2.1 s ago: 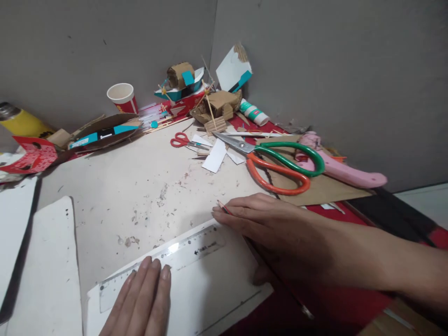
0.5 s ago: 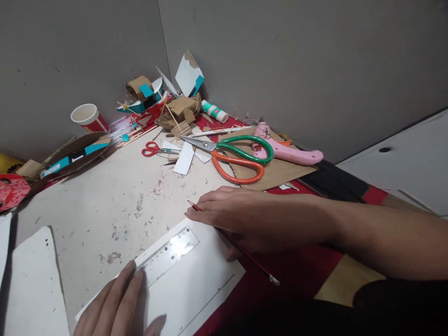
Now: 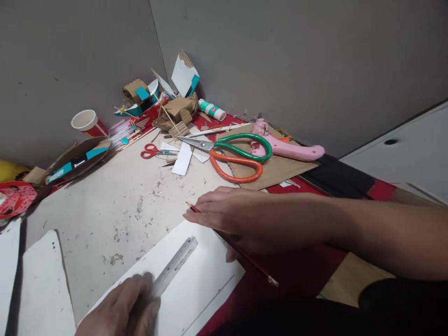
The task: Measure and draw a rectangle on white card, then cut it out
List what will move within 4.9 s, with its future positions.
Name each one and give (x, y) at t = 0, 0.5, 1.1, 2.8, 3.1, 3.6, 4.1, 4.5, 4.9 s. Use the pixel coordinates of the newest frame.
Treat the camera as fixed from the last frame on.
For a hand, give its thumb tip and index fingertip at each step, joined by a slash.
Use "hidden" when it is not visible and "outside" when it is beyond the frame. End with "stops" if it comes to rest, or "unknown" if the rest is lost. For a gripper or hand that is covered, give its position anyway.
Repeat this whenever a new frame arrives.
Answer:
clear plastic ruler: hidden (178, 290) (177, 245) (185, 218) (184, 222) (177, 221) (178, 224) (176, 228) (172, 232)
red and black pencil: (232, 245) (231, 246) (231, 246) (227, 224) (212, 230) (202, 248) (193, 252) (195, 253) (198, 252)
right hand: (224, 236)/(192, 226) (221, 239)/(190, 225) (225, 243)/(188, 223) (193, 231)/(191, 226) (189, 233)/(190, 230) (186, 233)/(182, 229) (188, 233)/(182, 231) (186, 238)/(183, 236) (187, 234)/(183, 235)

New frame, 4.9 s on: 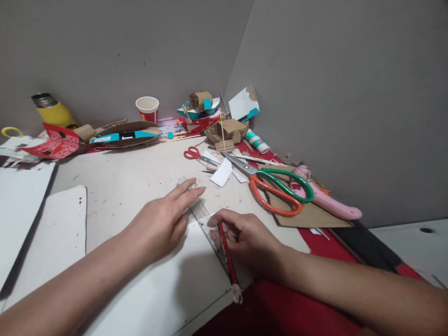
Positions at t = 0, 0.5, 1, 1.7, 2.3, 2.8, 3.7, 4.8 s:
clear plastic ruler: (209, 229) (211, 230) (212, 229) (212, 233) (212, 229) (213, 233) stops
red and black pencil: (228, 258) (231, 261) (238, 258) (242, 256) (244, 267) (251, 237) (251, 232) (254, 247)
left hand: (183, 217)/(204, 195) (184, 211)/(202, 212) (188, 211)/(203, 212) (189, 212)/(205, 214) (201, 214)/(211, 210) (202, 216)/(211, 212) stops
right hand: (218, 237)/(215, 237) (216, 237)/(212, 235) (215, 239)/(214, 234) (207, 242)/(215, 236) (209, 245)/(218, 236) (218, 228)/(216, 227) (212, 232)/(208, 235) (216, 236)/(211, 239)

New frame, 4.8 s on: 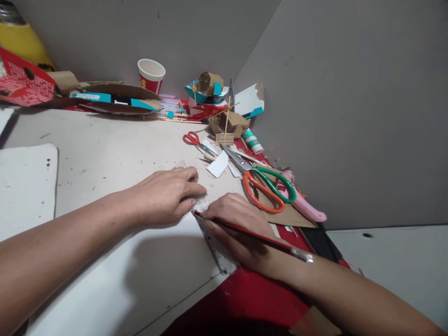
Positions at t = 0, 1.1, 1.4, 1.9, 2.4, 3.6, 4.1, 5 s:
clear plastic ruler: (206, 221) (205, 194) (167, 225) (157, 236) (159, 247) (159, 242) (159, 244) (162, 246)
red and black pencil: (251, 235) (360, 240) (320, 229) (283, 228) (284, 238) (266, 254) (259, 251) (264, 251)
left hand: (194, 201)/(203, 201) (186, 174)/(193, 177) (152, 178)/(161, 189) (144, 200)/(153, 213) (146, 209)/(150, 224) (147, 206)/(153, 218) stops
right hand: (211, 222)/(206, 225) (279, 198)/(263, 188) (257, 198)/(242, 193) (235, 206)/(220, 202) (228, 214)/(215, 211) (219, 231)/(205, 227) (214, 229)/(200, 226) (218, 229)/(200, 219)

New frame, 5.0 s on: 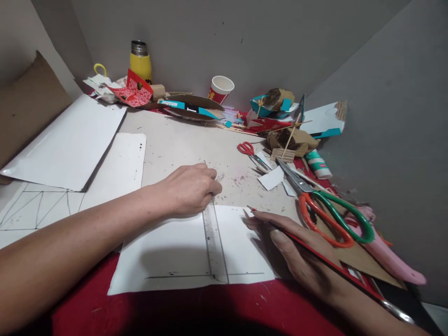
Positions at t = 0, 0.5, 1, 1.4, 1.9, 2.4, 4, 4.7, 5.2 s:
clear plastic ruler: (211, 226) (210, 226) (208, 217) (212, 216) (207, 213) (207, 214) hidden (151, 194) (138, 207)
red and black pencil: (326, 262) (303, 199) (264, 200) (257, 203) (250, 206) (249, 207) (262, 199) (268, 203) (263, 210)
left hand: (206, 191)/(205, 201) (206, 192)/(205, 201) (202, 187)/(206, 198) (206, 183)/(211, 196) (201, 181)/(212, 192) (201, 181)/(210, 192) unknown
right hand: (269, 230)/(252, 216) (263, 191)/(244, 196) (231, 202)/(231, 201) (229, 207)/(228, 205) (225, 206)/(221, 207) (226, 205)/(222, 209) (231, 196)/(225, 191) (234, 200)/(227, 200) (228, 206)/(219, 205)

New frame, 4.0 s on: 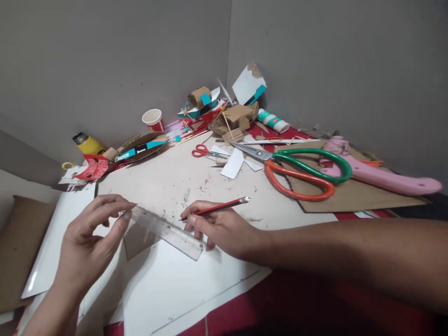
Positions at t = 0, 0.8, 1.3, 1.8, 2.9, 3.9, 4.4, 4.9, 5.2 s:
clear plastic ruler: hidden (130, 257) (119, 278) (119, 331) (119, 309) (137, 278) stops
red and black pencil: (217, 208) (220, 211) (221, 218) (225, 219) (218, 224) (205, 210) (204, 210) (211, 200) (217, 191)
white card with pencil line: (190, 276) (190, 276) (190, 276) (190, 276) (202, 260) (199, 235) stops
right hand: (189, 222)/(184, 220) (193, 225)/(186, 228) (192, 232)/(186, 233) (190, 233)/(186, 234) (191, 224)/(189, 224) (186, 205)/(179, 200) (185, 203)/(177, 198) (183, 195)/(171, 188) (170, 196)/(164, 203)

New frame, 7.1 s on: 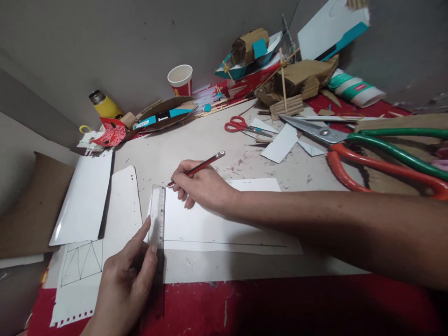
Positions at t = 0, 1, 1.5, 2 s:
red and black pencil: (197, 169) (191, 173) stops
right hand: (172, 179)/(177, 184) (172, 187)/(175, 187) stops

